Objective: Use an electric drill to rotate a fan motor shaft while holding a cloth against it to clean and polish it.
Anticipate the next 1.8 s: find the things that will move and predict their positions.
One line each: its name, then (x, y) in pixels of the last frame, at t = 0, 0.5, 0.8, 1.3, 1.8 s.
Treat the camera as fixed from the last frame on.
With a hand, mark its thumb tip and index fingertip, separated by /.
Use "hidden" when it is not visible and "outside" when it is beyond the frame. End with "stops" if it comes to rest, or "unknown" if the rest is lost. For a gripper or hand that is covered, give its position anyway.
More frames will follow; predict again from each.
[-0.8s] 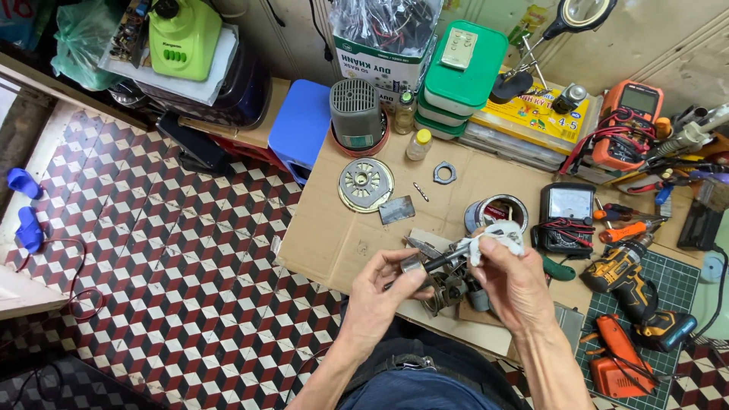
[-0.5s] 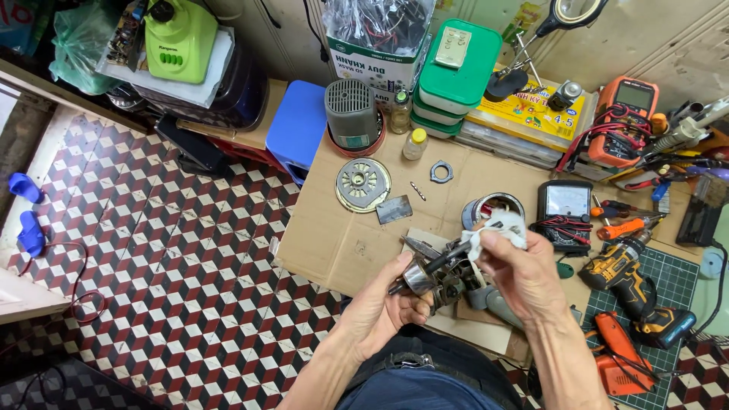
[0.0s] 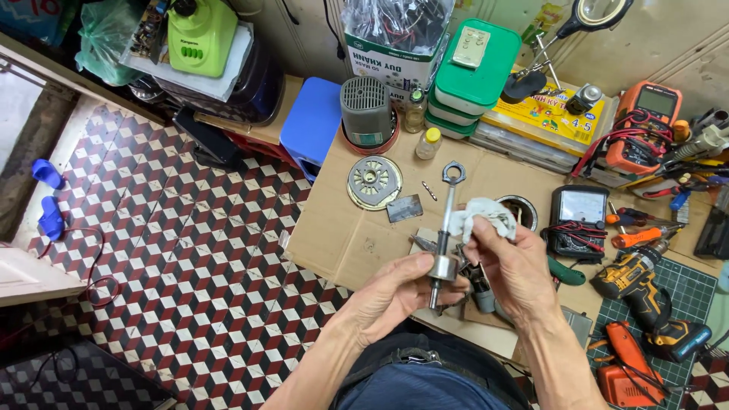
fan motor rotor with shaft: (443, 256) (407, 244) (406, 243) (404, 251) (405, 240)
white cloth: (483, 218) (463, 260) (436, 272) (438, 277) (432, 256)
left hand: (426, 257)/(450, 261) (413, 254)/(413, 234) (414, 255)/(410, 239) (414, 266)/(407, 252) (418, 253)/(412, 241)
right hand: (475, 228)/(464, 223) (458, 266)/(450, 253) (451, 274)/(442, 264) (439, 277)/(443, 269) (440, 274)/(445, 262)

